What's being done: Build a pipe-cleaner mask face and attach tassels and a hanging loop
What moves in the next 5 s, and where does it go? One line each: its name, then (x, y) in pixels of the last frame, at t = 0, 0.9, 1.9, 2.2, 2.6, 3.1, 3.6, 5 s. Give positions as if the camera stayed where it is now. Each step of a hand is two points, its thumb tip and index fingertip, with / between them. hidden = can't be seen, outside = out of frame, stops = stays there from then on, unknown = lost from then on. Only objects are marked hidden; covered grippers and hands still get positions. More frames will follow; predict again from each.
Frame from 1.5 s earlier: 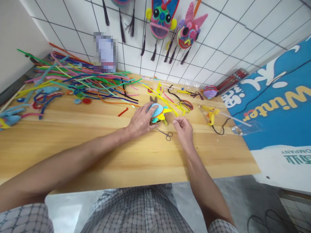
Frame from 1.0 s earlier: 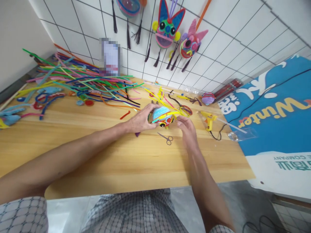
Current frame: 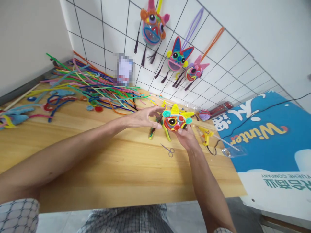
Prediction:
pipe-cleaner mask with blue back and yellow horns: (176, 119) (162, 129) (163, 132) stops
left hand: (161, 128)/(167, 111) (154, 134)/(157, 130) (153, 126)/(150, 129) (166, 143)/(162, 144) (184, 166)/(180, 169) (180, 179)/(170, 184) (180, 178)/(170, 184) (177, 180)/(168, 183)
right hand: (176, 128)/(175, 118) (163, 138)/(168, 126) (191, 145)/(190, 141) (199, 165)/(197, 167) (197, 148)/(192, 149) (195, 114)/(199, 115) (194, 117)/(195, 119) (200, 111)/(203, 112)

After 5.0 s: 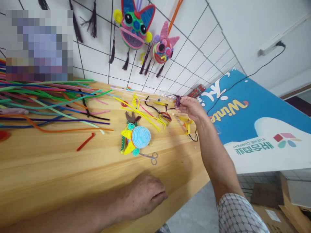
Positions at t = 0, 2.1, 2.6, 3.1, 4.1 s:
dark purple tassel: (178, 102) hidden hidden (168, 100) (165, 112)
right hand: (177, 101)/(181, 101) (168, 107)/(170, 107) (169, 106)/(171, 106) (172, 99)/(170, 98) (173, 104)/(170, 105)

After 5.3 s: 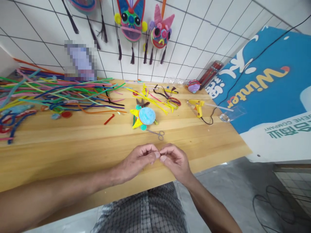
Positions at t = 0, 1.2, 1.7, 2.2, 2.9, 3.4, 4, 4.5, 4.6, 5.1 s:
dark purple tassel: (159, 154) (150, 153) (132, 163) (132, 162) (131, 158) stops
yellow hot glue gun: (198, 106) (198, 106) (198, 105) (189, 111) (170, 124) (166, 131) stops
left hand: (160, 154)/(155, 161) (150, 153)/(148, 157) (147, 145)/(145, 148) (147, 140)/(143, 146) (143, 136)/(141, 142) stops
right hand: (161, 156)/(160, 154) (154, 151)/(154, 151) (195, 112)/(202, 110) unknown

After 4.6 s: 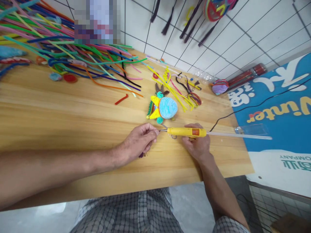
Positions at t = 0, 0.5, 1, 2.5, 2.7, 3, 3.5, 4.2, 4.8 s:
dark purple tassel: (142, 155) (143, 155) (142, 155) (143, 156) (142, 156) (143, 155) (148, 155) (148, 159) (166, 143)
yellow hot glue gun: (187, 132) (187, 132) (188, 132) (223, 104) (219, 103) (218, 103) (221, 105) stops
left hand: (157, 132)/(156, 136) (157, 132)/(154, 136) (158, 132)/(155, 136) (165, 135)/(155, 142) (165, 135)/(156, 142) (164, 135)/(156, 142) (171, 140)/(163, 147) (172, 148)/(167, 153) (170, 145)/(164, 149)
right hand: (186, 135)/(183, 128) (186, 134)/(183, 128) (186, 135)/(184, 128) (218, 108)/(220, 108) (215, 107)/(217, 107) (214, 109)/(219, 109) (180, 138)/(179, 134) (165, 148)/(167, 147) (172, 138)/(174, 137)

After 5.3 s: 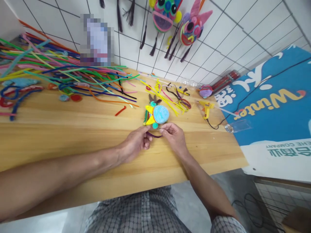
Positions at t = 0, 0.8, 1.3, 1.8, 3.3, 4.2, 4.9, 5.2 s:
small metal scissors: hidden hidden hidden hidden (167, 132) (163, 139) (159, 139) (159, 138)
left hand: (151, 127)/(154, 130) (158, 126)/(154, 131) (156, 128)/(154, 131) (156, 130)/(155, 131) stops
right hand: (159, 130)/(162, 129) (159, 129)/(157, 130) (159, 129)/(157, 129) (159, 129)/(158, 129) (169, 133)/(169, 132) (165, 139)/(162, 138) (159, 138)/(157, 136) (159, 137)/(157, 136)

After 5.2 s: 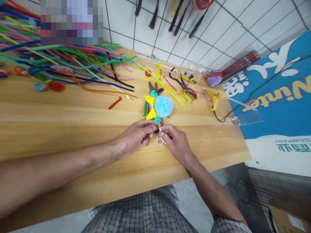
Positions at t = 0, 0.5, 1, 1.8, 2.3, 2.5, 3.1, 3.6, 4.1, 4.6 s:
left hand: (159, 128)/(158, 128) (159, 128)/(158, 128) (158, 128)/(159, 128) (159, 128)/(158, 129) (158, 125)/(157, 128) (160, 125)/(156, 129) (161, 121)/(155, 129) stops

